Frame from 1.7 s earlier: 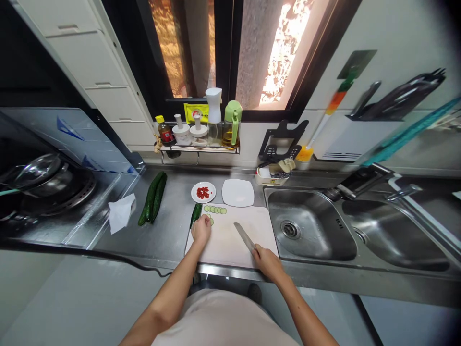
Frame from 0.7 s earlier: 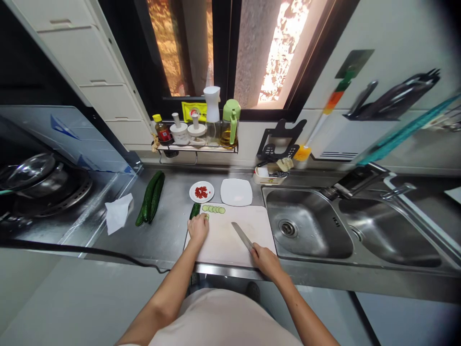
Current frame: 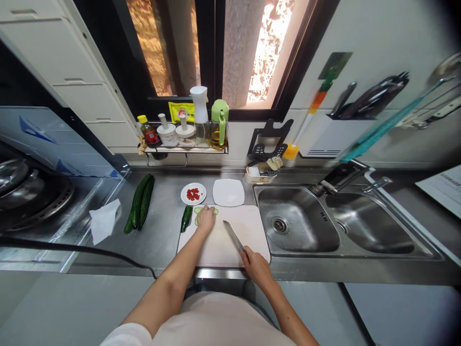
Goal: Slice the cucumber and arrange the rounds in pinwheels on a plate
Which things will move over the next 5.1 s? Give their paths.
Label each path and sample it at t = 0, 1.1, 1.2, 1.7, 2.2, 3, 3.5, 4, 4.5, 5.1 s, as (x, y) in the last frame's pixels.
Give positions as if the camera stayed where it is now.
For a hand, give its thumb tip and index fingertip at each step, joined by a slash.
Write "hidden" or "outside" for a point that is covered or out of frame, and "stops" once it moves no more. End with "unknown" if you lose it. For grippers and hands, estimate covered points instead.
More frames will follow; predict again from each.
round cucumber slice: (215, 211) (217, 227) stops
left hand: (214, 213)/(214, 209) (211, 224)/(213, 223) stops
right hand: (243, 252)/(243, 254) (243, 253)/(243, 254) (243, 253)/(243, 254) (243, 253)/(242, 253) (241, 252)/(241, 251) (240, 248)/(237, 246) (240, 250)/(239, 248) (241, 246)/(237, 244) (244, 246)/(240, 244) (247, 250)/(243, 249)

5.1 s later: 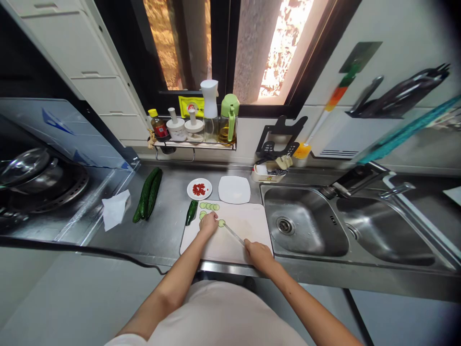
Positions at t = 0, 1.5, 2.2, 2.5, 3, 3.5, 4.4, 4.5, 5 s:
round cucumber slice: (221, 223) (225, 227) (202, 217) (202, 218) hidden hidden hidden hidden hidden
round cucumber slice: (217, 207) (217, 207) (217, 207) (217, 207) (217, 207) (217, 206) (220, 219) stops
left hand: (216, 221)/(217, 218) (223, 229)/(225, 229) (200, 218)/(200, 214) (200, 218)/(200, 216) (206, 214)/(206, 212) (216, 207)/(217, 204) (215, 220)/(218, 216) stops
right hand: (250, 248)/(247, 247) (250, 244)/(251, 245) (250, 243)/(251, 244) (250, 243)/(251, 244) (242, 246)/(242, 249) (247, 251)/(247, 253) (247, 246)/(248, 248) (245, 245)/(246, 247) (241, 245)/(241, 245)

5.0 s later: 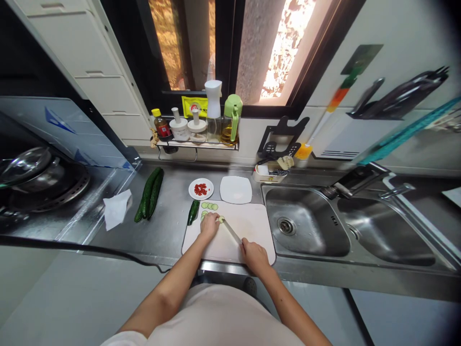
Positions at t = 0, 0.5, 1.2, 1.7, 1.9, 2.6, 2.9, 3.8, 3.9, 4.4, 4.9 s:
right hand: (243, 244)/(243, 245) (243, 246)/(243, 246) (242, 247)/(241, 245) (241, 242)/(238, 240) (241, 242)/(238, 240) (242, 242)/(239, 240) (244, 238)/(240, 236) (250, 243)/(246, 241) (251, 245)/(247, 243) (248, 245)/(248, 247) (239, 236)/(239, 237)

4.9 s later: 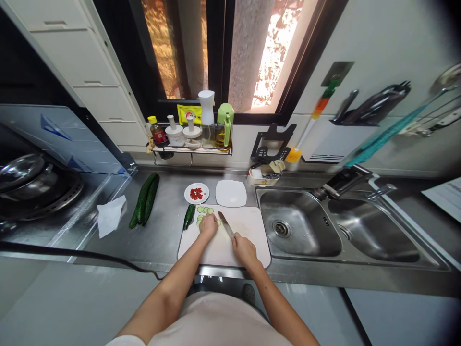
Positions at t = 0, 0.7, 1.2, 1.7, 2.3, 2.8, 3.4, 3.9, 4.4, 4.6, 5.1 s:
kitchen knife: (229, 230) (231, 233) (233, 233) (232, 234) (232, 234) (235, 234) (239, 237) (237, 237) (232, 240) stops
round cucumber slice: (218, 222) (218, 223) (211, 230) (200, 226) (199, 225) hidden hidden (198, 226) hidden hidden hidden
round cucumber slice: (210, 210) (210, 210) (210, 210) (210, 210) (210, 210) (210, 210) (211, 210) (219, 225) stops
left hand: (215, 222)/(215, 220) (215, 222)/(216, 222) (211, 228)/(209, 229) (198, 227)/(198, 227) (195, 225)/(196, 224) (203, 216)/(204, 214) (209, 211)/(210, 209) (215, 223)/(217, 221) stops
right hand: (234, 238)/(235, 240) (237, 242)/(238, 244) (239, 243)/(240, 246) (239, 243)/(240, 247) (239, 244)/(240, 248) (242, 245)/(242, 248) (245, 248)/(246, 251) (244, 248)/(244, 250) (240, 251)/(239, 252) stops

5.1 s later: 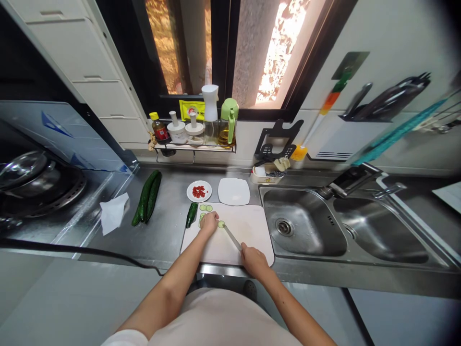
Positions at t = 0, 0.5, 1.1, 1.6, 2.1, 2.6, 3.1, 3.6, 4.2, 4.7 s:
kitchen knife: (234, 239) (233, 238) (233, 236) (234, 237) (234, 238) (234, 236) (234, 236) (240, 244) (241, 233) (245, 233)
round cucumber slice: (221, 224) (221, 224) (221, 225) (220, 224) (221, 225) (220, 225) (221, 225) (221, 223) (221, 223) (226, 234)
left hand: (217, 220)/(218, 219) (217, 220)/(218, 218) (217, 220)/(218, 219) (217, 220)/(217, 219) (217, 221)/(217, 219) (217, 221)/(217, 219) (217, 221)/(217, 219) (217, 220)/(217, 219) (221, 224)/(219, 221) (225, 233)/(224, 231)
right hand: (244, 252)/(242, 251) (243, 249)/(240, 247) (243, 247)/(239, 243) (244, 248)/(240, 245) (243, 249)/(240, 246) (244, 245)/(239, 242) (246, 246)/(242, 243) (248, 255)/(247, 254) (246, 246)/(246, 245) (249, 247)/(249, 244)

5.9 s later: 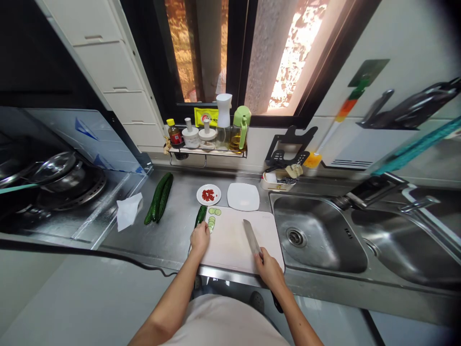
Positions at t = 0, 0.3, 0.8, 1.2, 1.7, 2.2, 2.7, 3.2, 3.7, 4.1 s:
kitchen knife: (252, 239) (252, 239) (252, 239) (254, 240) (256, 242) (252, 241) (245, 245) (244, 241) stops
round cucumber slice: (218, 211) (218, 211) (218, 211) (219, 211) (219, 211) (227, 222) (228, 227) stops
left hand: (206, 228)/(207, 228) (206, 228)/(207, 228) (209, 226)/(210, 222) (217, 214)/(217, 208) (218, 211)/(219, 210) (223, 221)/(225, 217) (225, 232)/(226, 226) stops

